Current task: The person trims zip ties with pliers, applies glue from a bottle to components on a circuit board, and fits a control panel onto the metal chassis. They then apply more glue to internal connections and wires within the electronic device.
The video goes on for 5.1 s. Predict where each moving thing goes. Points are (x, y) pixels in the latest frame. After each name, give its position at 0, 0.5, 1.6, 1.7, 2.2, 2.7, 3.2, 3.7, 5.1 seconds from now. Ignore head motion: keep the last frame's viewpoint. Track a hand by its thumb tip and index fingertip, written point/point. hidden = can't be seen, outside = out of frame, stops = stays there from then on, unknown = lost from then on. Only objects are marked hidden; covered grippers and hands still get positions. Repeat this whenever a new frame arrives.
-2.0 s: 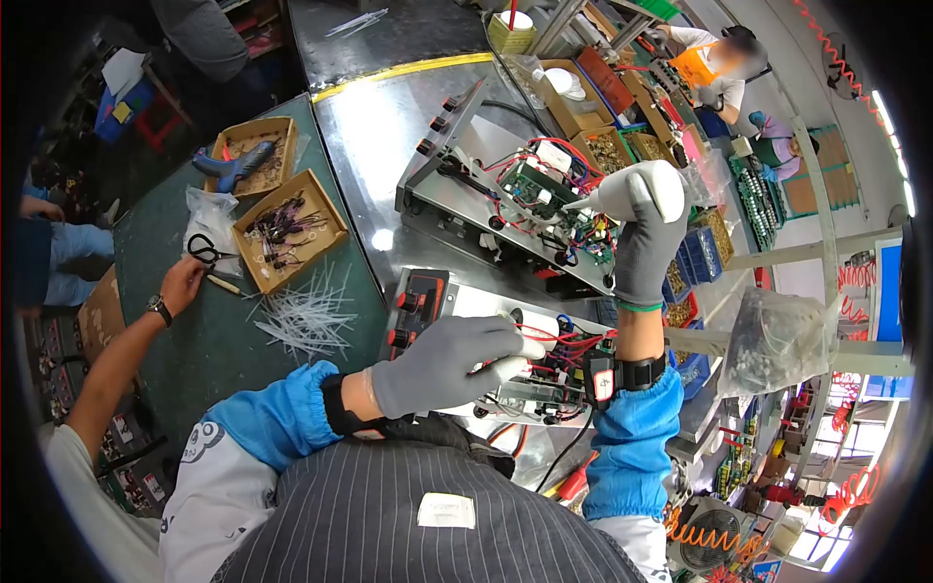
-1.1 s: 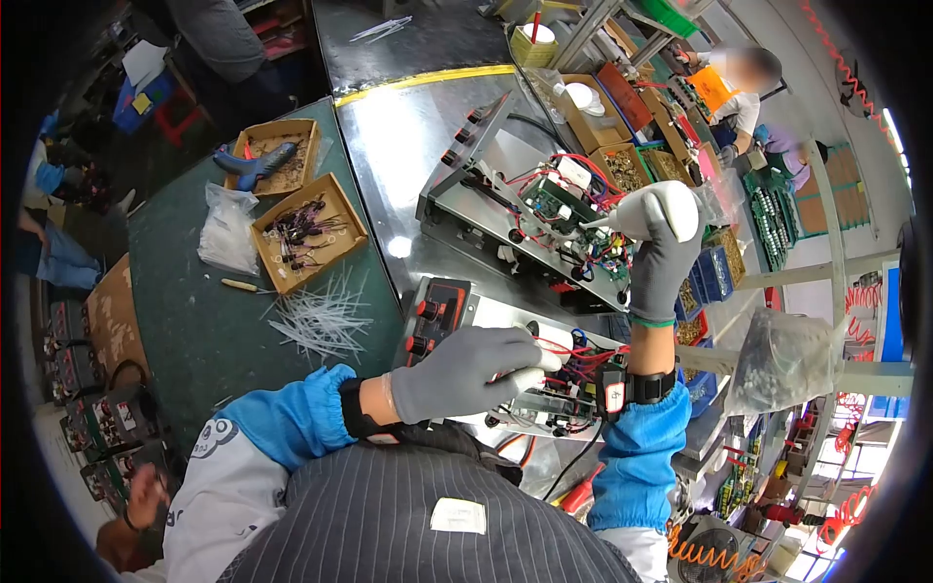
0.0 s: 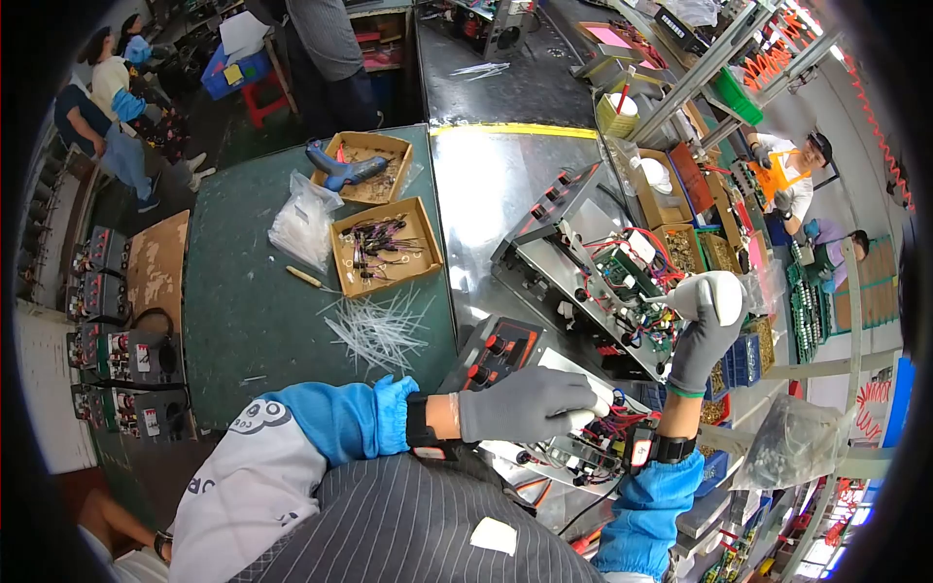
white glue bottle: (703, 297) (740, 309) (642, 557) (601, 551) (548, 542) stops
left hand: (569, 421)/(597, 406) (580, 424)/(588, 420) (579, 411)/(592, 405) (582, 412)/(597, 404) (556, 422)/(575, 384) (561, 434)/(581, 394) (559, 448)/(567, 423) (564, 442)/(565, 430) (563, 439)/(568, 421)
right hand: (707, 287)/(728, 278) (748, 325)/(758, 314) (659, 554)/(653, 542) (610, 543)/(609, 538) (631, 538)/(637, 534) (682, 443)/(704, 423) (684, 447)/(696, 430) (684, 445)/(702, 425) (679, 461)/(698, 443)

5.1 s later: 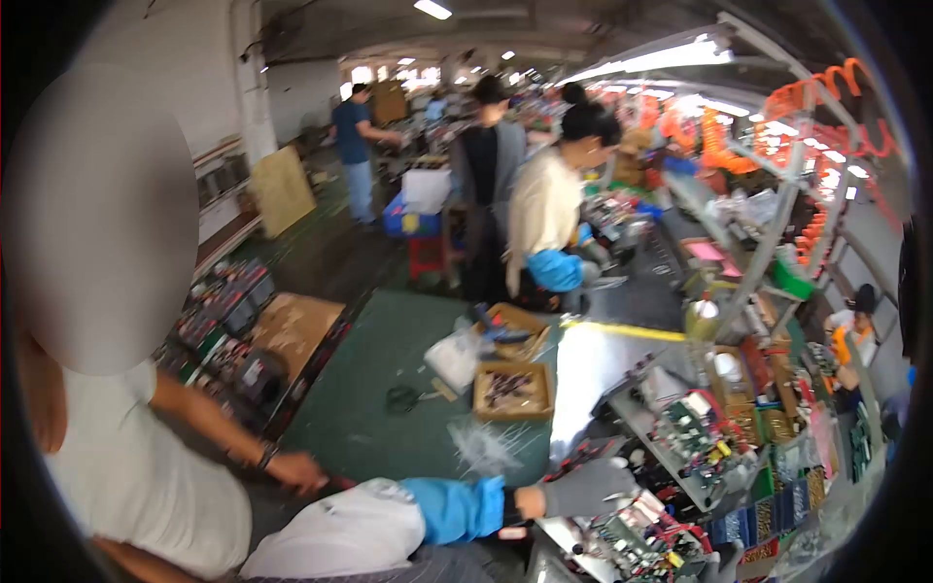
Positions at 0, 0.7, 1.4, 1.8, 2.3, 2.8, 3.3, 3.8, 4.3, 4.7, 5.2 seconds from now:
red glue bottle: outside outside outside outside outside outside outside outside (751, 555) outside outside
metal chassis with control panel: (634, 532) (636, 539) (615, 541) (639, 538) (645, 546) (645, 533) stops
left hand: (621, 503)/(627, 492) (608, 504)/(618, 478) (558, 460)/(573, 442) (598, 479)/(627, 462) (625, 493)/(646, 476) (626, 494)/(646, 476) (621, 491)/(641, 474) (622, 490)/(639, 474) (639, 493)/(658, 479) (629, 550)/(660, 528) (616, 555)/(654, 532)
right hand: (717, 555)/(736, 543) (718, 557)/(735, 546) (730, 575)/(736, 568) outside outside outside unknown

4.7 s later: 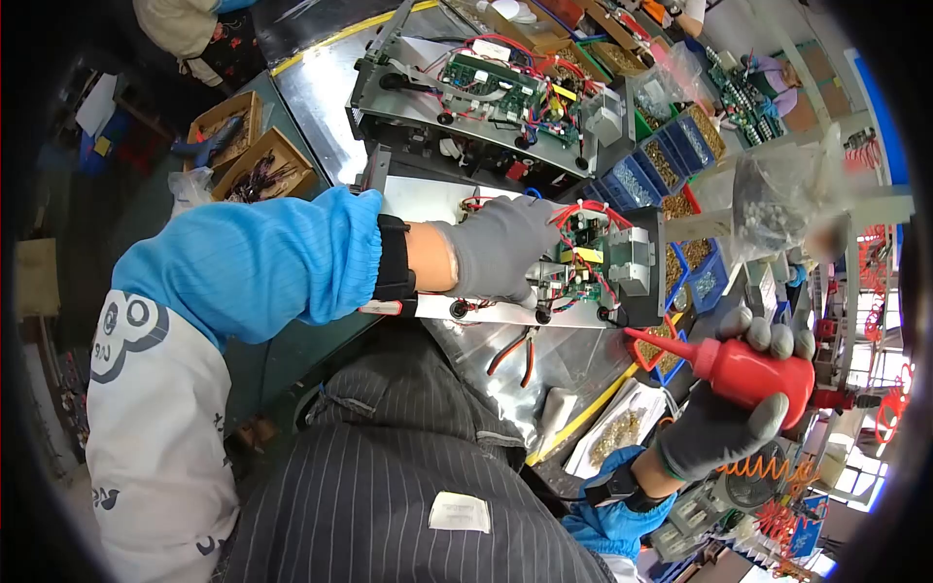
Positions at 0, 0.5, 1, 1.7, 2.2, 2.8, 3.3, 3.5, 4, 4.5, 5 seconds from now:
red glue bottle: (749, 373) (736, 399) (735, 390) (704, 289) (565, 207) (527, 219) (516, 228) (517, 225) (509, 227) stops
metal chassis with control panel: (510, 255) (510, 255) (510, 255) (510, 255) (468, 241) (454, 249) stops
left hand: (521, 296)/(542, 242) (509, 309)/(538, 248) (510, 303)/(542, 251) (488, 293)/(548, 228) (413, 276)/(420, 233) (401, 263)/(409, 234) stops
right hand: (785, 405)/(798, 329) (772, 425)/(781, 357) (768, 419)/(779, 347) (736, 294)/(758, 233) (570, 210)/(619, 155) (524, 235)/(578, 171) (509, 244)/(557, 183) (512, 241)/(555, 180) (505, 242)/(545, 181) (501, 249)/(538, 187) (505, 242)/(546, 178)

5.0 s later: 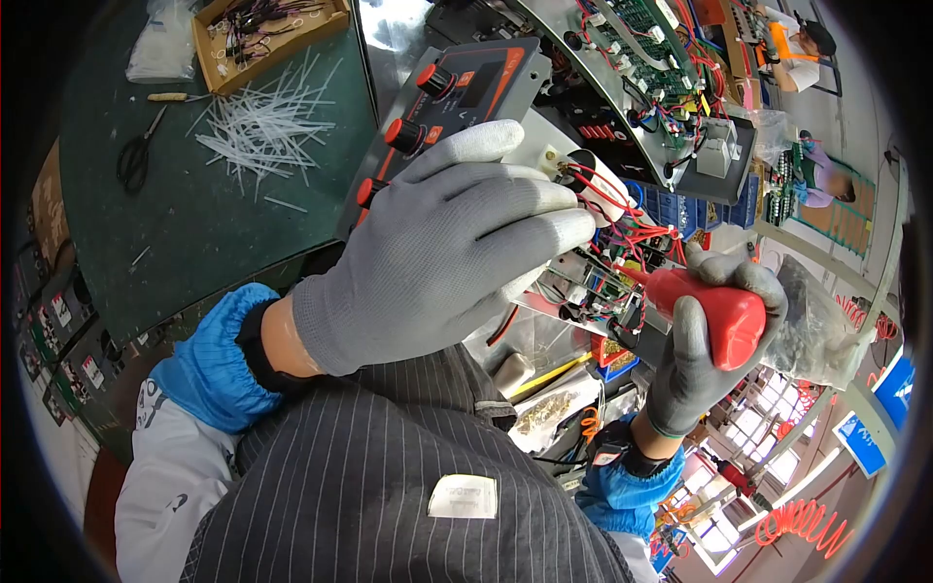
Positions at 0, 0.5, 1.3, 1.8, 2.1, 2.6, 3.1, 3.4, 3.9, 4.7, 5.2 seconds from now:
red glue bottle: (709, 310) (710, 316) (721, 337) (721, 335) (731, 357) (701, 382) (749, 342) (713, 328) (601, 249) (540, 253) (529, 264)
metal chassis with control panel: (560, 239) (562, 238) (579, 239) (579, 238) (580, 242) (600, 268) (542, 231) (535, 226) (538, 227) (522, 231) (525, 231)
left hand: (525, 261)/(577, 223) (531, 256)/(579, 224) (526, 255)/(564, 220) (529, 249)/(565, 217) (529, 250)/(577, 221) (532, 245)/(589, 197) (488, 336)/(506, 264) (455, 272)/(480, 230) (462, 251)/(494, 221) (464, 262)/(495, 238) (466, 262)/(503, 232)
right hand: (676, 304)/(750, 270) (680, 305)/(746, 276) (740, 342)/(766, 316) (732, 341)/(767, 317) (757, 375)/(771, 348) (729, 409)/(723, 368) (787, 385)/(785, 295) (756, 383)/(780, 260) (582, 243)/(657, 145) (498, 257)/(570, 144) (489, 269)/(541, 162)

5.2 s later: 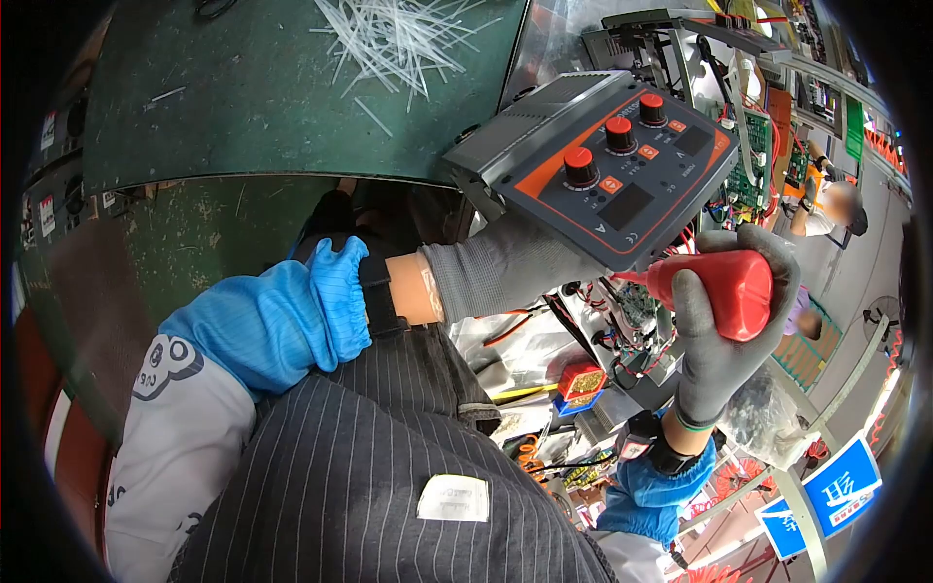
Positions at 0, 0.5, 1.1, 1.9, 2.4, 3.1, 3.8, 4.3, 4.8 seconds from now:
red glue bottle: (713, 287) (711, 282) (704, 281) (705, 277) (711, 281) (711, 284) (710, 281) (764, 316) (749, 325)
left hand: (580, 261)/(630, 250) (587, 258)/(632, 250) (575, 257)/(626, 253) (584, 256)/(628, 249) (576, 256)/(634, 254) (581, 256)/(630, 250) (579, 257)/(634, 250) (573, 254)/(615, 251) (563, 258)/(610, 254)
right hand: (680, 278)/(747, 227) (670, 272)/(743, 225) (666, 273)/(732, 221) (661, 273)/(726, 221) (682, 268)/(745, 219) (668, 276)/(739, 223) (667, 276)/(736, 220) (789, 314)/(815, 282) (751, 314)/(799, 284)

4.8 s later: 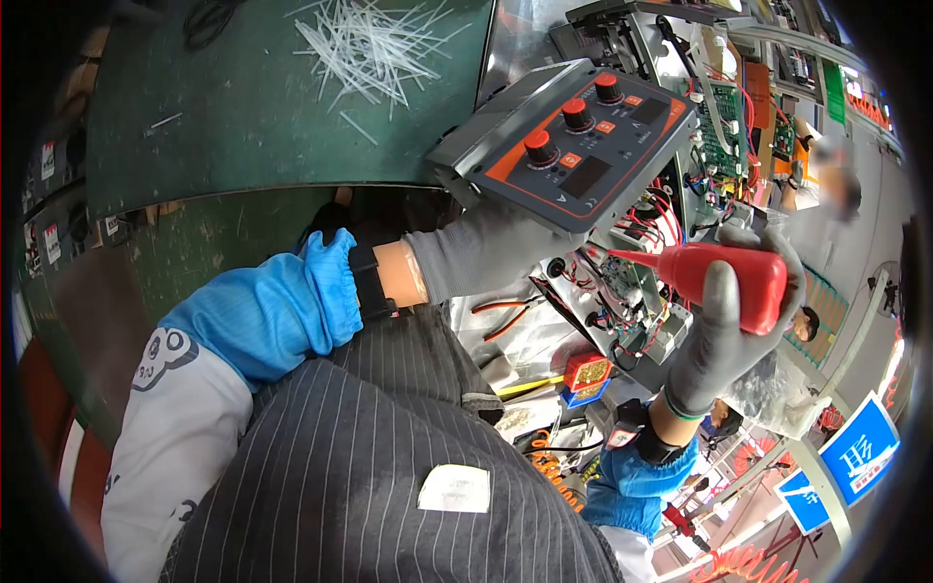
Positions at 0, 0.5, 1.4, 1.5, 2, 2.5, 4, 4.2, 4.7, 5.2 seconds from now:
red glue bottle: (722, 278) (726, 363) (722, 363) (719, 360) (719, 359) (731, 428) (670, 522) (683, 506) (707, 470) (704, 413)
metal chassis with control panel: (601, 240) (600, 235) (603, 261) (601, 263) (601, 250) (602, 240) (655, 299) (656, 297) (664, 281) (664, 281)
left hand: (540, 240)/(585, 232) (536, 261)/(578, 230) (506, 234)/(536, 234) (511, 235)/(542, 237) (520, 214)/(559, 220) (550, 228)/(592, 210) (600, 213)/(669, 164) (596, 215)/(668, 166) (689, 244)/(754, 180) (676, 273)/(725, 254)
right hand: (718, 264)/(772, 233) (727, 368)/(784, 334) (750, 375)/(753, 327) (749, 366)/(752, 327) (744, 375)/(748, 328) (748, 457)/(769, 399) (676, 547)/(696, 505) (691, 530)/(709, 488) (718, 491)/(728, 464) (705, 415)/(727, 413)

